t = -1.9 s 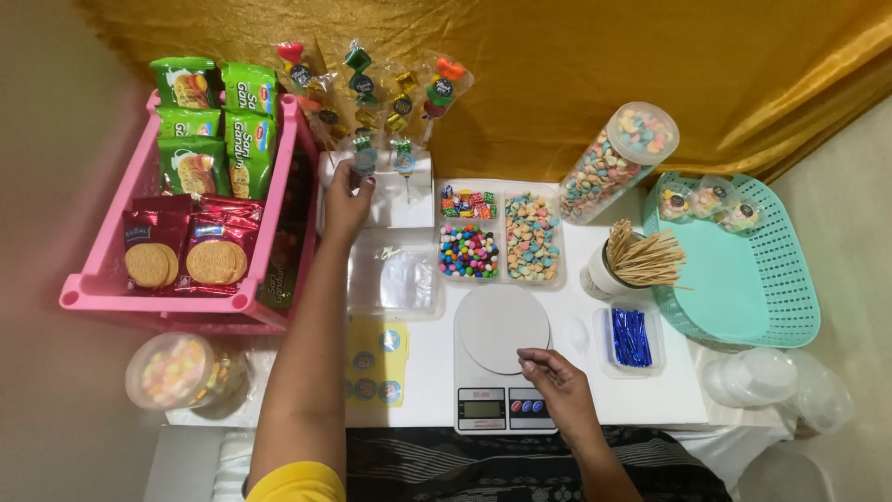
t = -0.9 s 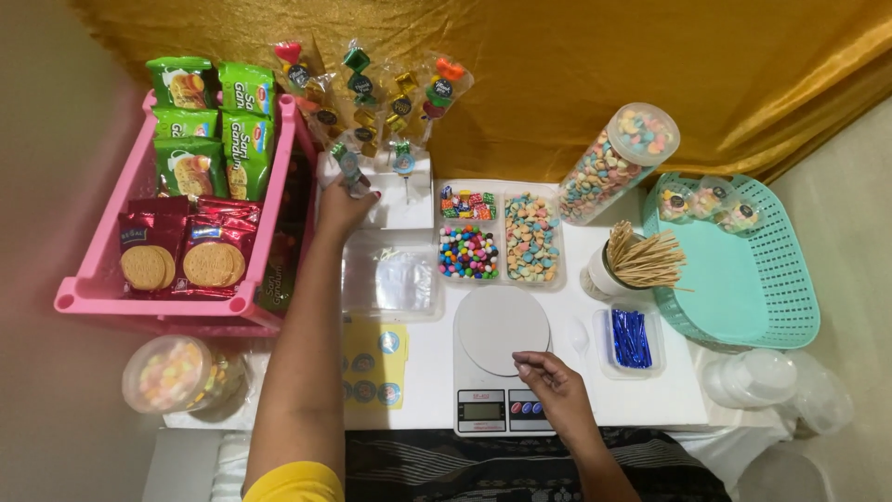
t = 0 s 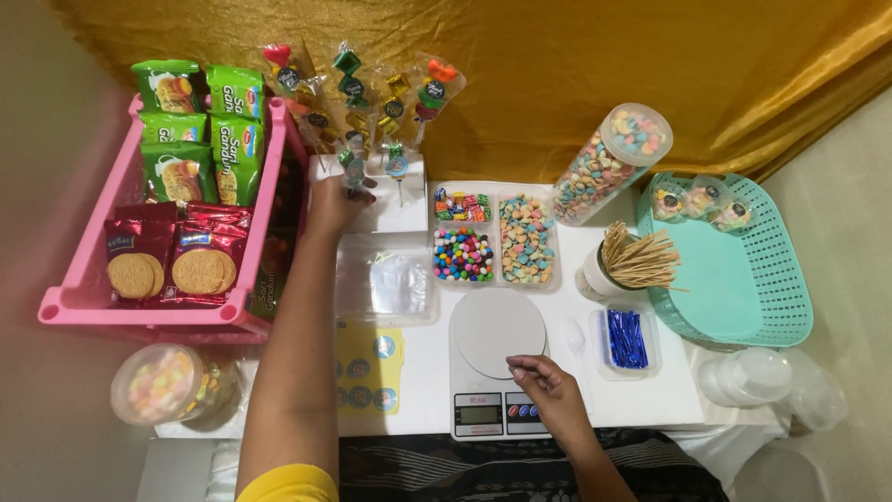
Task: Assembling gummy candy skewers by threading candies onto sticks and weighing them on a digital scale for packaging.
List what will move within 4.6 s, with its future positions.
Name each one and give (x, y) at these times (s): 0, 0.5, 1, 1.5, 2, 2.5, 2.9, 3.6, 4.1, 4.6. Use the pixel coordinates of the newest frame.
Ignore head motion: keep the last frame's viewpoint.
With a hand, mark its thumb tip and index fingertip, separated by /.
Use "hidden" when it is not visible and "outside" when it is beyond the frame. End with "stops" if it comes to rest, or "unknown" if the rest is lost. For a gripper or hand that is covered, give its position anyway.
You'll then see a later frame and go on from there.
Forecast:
left hand: (365, 200)/(369, 188) (363, 202)/(368, 191) (366, 203)/(366, 195) (369, 206)/(371, 195) (369, 208)/(372, 199) (372, 188)/(348, 160) (364, 178)/(348, 165) (359, 177)/(346, 162) (362, 180)/(347, 164) (361, 176)/(337, 141)
right hand: (515, 374)/(509, 364) (517, 372)/(510, 362) (517, 371)/(510, 362) (517, 370)/(510, 361) (518, 371)/(512, 361) (516, 369)/(509, 360) (516, 370)/(510, 360) (515, 370)/(509, 358) (516, 369)/(509, 360) (489, 301)/(486, 284)

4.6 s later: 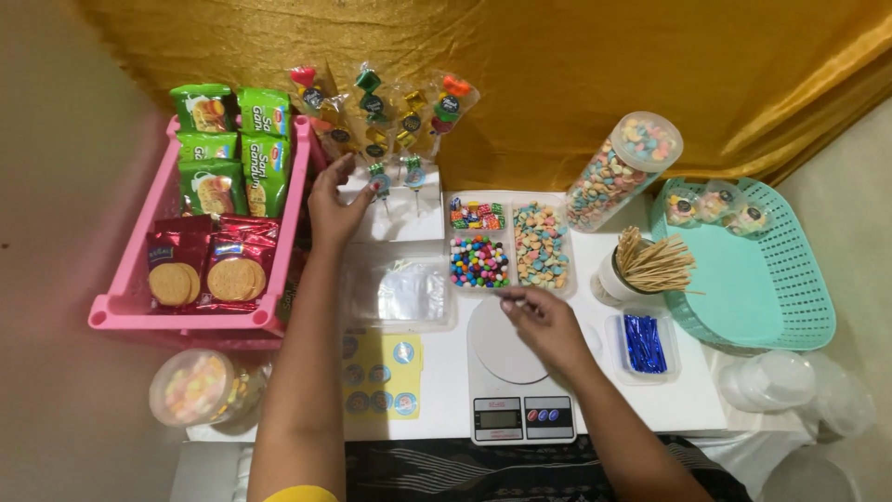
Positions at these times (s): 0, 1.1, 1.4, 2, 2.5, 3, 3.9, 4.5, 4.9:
left hand: (375, 188)/(351, 156) (396, 181)/(400, 185) (397, 182)/(405, 186) (397, 184)/(402, 188) (371, 192)/(347, 184) (361, 208)/(352, 196) (455, 331)/(440, 305) (448, 335)/(448, 317) (453, 333)/(442, 306)
right hand: (503, 308)/(500, 291) (417, 189)/(421, 168) (417, 191)/(421, 174) (416, 191)/(421, 173) (422, 189)/(426, 163) (495, 201)/(494, 184) (579, 357)/(572, 348) (574, 364)/(566, 356) (584, 357)/(577, 346)

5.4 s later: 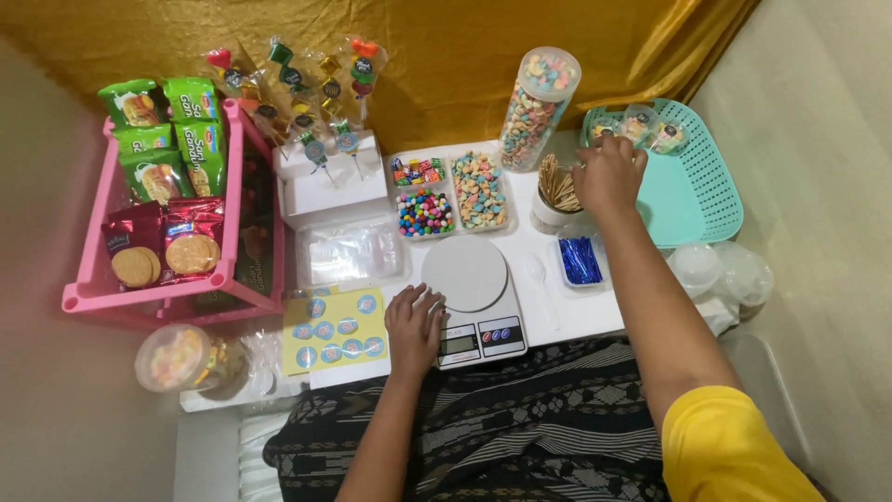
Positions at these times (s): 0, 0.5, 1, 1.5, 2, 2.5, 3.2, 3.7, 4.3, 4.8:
wooden skewer stick: hidden (588, 175) (493, 253) (477, 270) (501, 249) (500, 244) (514, 250) (476, 279) (468, 308) (467, 321)
red wrapped candy: hidden hidden hidden hidden hidden hidden (419, 186) (416, 254) (423, 275) (431, 286)
left hand: (443, 311)/(442, 295) (434, 310)/(431, 299) (447, 286)/(424, 258) (437, 255)/(436, 246) (425, 174)/(430, 170) (424, 173)/(429, 172) (420, 193)/(422, 181) (413, 258)/(414, 250) (420, 280)/(421, 261) (429, 292)/(414, 275)
right hand: (575, 168)/(580, 156) (607, 162)/(611, 162) (534, 240)/(536, 239) (493, 285)/(491, 273) (512, 259)/(509, 254) (509, 253)/(507, 248) (514, 258)/(510, 249) (509, 303)/(494, 290) (500, 339)/(490, 320) (487, 352)/(480, 335)

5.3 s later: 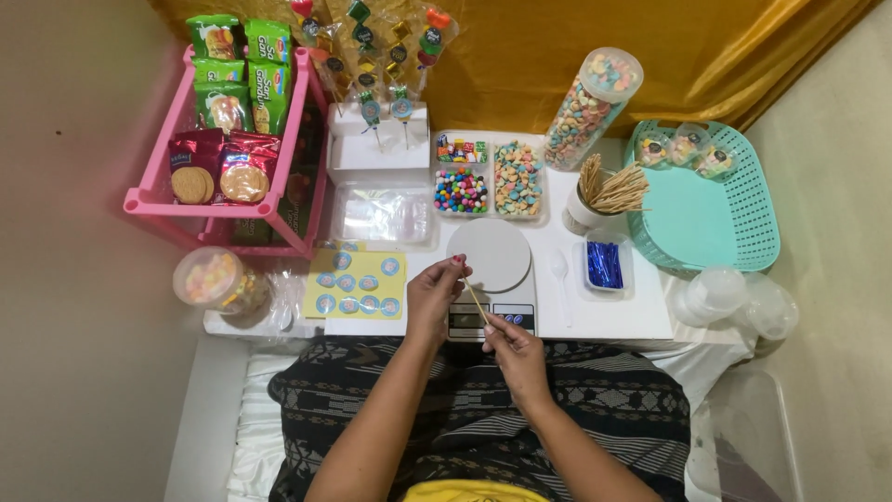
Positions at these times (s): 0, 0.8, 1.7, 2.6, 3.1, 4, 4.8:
red wrapped candy: (459, 262) (473, 274) (480, 275) (478, 277) (476, 280) (488, 292) (491, 296)
left hand: (461, 259)/(463, 260) (476, 272)/(476, 279) (476, 272)/(478, 280) (480, 276)/(479, 281) (478, 283)/(476, 285) (488, 298)/(482, 294) (490, 303)/(487, 296)
right hand: (487, 331)/(486, 313) (487, 331)/(486, 313) (488, 325)/(489, 311) (490, 326)/(488, 312) (488, 328)/(486, 314) (494, 301)/(492, 291) (499, 299)/(495, 296)

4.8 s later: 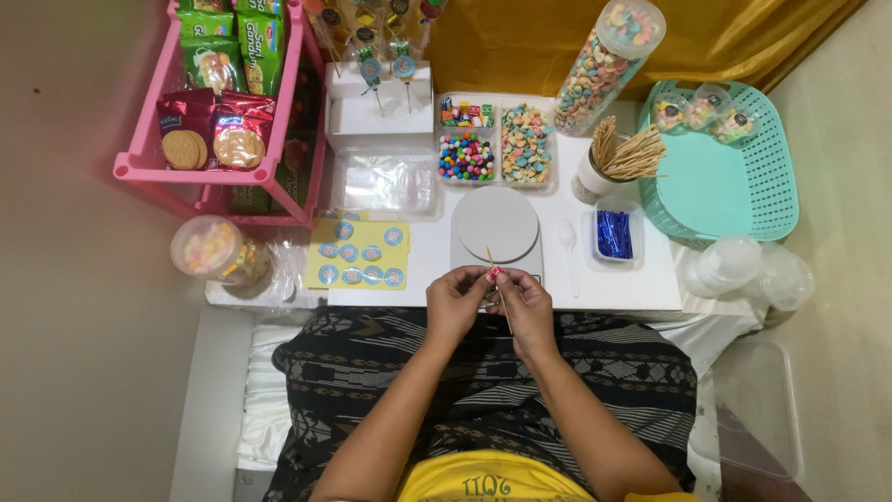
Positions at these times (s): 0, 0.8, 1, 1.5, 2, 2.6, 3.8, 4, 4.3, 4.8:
wooden skewer stick: (499, 293) (498, 294) (497, 295) (500, 294) (500, 294) (500, 293) (514, 288) stops
red wrapped candy: (493, 273) (494, 278) (493, 279) (494, 277) (493, 277) (494, 279) (509, 276) (508, 274) stops
left hand: (493, 281)/(489, 273) (488, 269)/(487, 263) (487, 270)/(486, 266) (488, 277)/(487, 267) (485, 267)/(487, 265) (483, 262)/(485, 262) (463, 145)/(467, 138) (464, 122)/(467, 126) (461, 119)/(462, 116) (462, 119)/(461, 121)

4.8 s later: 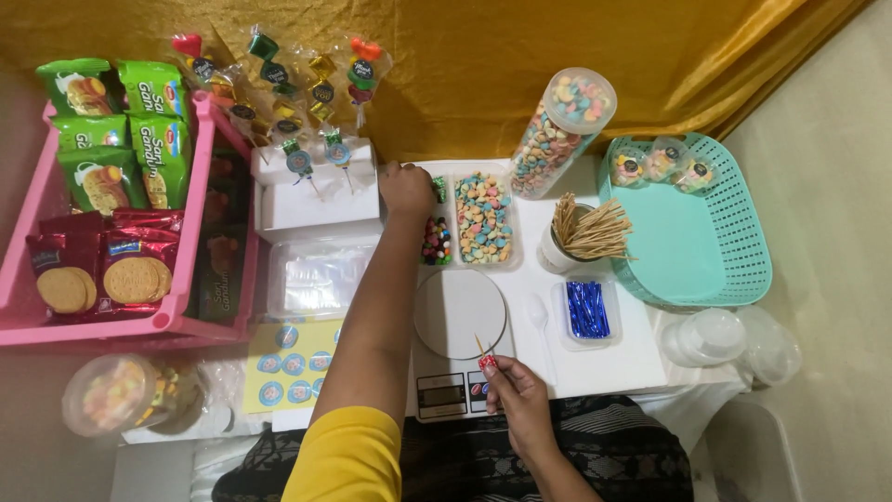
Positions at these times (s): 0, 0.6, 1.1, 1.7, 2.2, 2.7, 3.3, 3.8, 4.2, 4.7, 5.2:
wooden skewer stick: (493, 378) (493, 377) (468, 348) (460, 408) (466, 439) (456, 441) (451, 442) (452, 435) (452, 438) (457, 443) (467, 444)
red wrapped candy: (488, 363) (486, 360) (460, 329) (447, 395) (452, 428) (444, 433) (441, 434) (442, 427) (443, 430) (444, 428) (452, 422)
yellow wrapped candy: hidden hidden (421, 308) (419, 401) (411, 409) (399, 398) (402, 391) (407, 394) (410, 394) (429, 405) (444, 410)
left hand: (419, 185)/(419, 185) (433, 186)/(423, 183) (431, 314)/(412, 299) (438, 411)/(421, 377) (406, 424)/(405, 383) (407, 411)/(396, 383) (410, 401)/(398, 380) (405, 395)/(396, 378) (408, 396)/(399, 379) (431, 410)/(399, 375) (438, 412)/(432, 391)
right hand: (488, 373)/(484, 364) (486, 369)/(482, 361) (460, 336)/(458, 323) (449, 410)/(450, 396) (451, 442)/(453, 419) (448, 448)/(448, 429) (443, 447)/(445, 430) (446, 441)/(448, 425) (443, 445)/(446, 428) (446, 440)/(447, 423) (451, 431)/(451, 415)

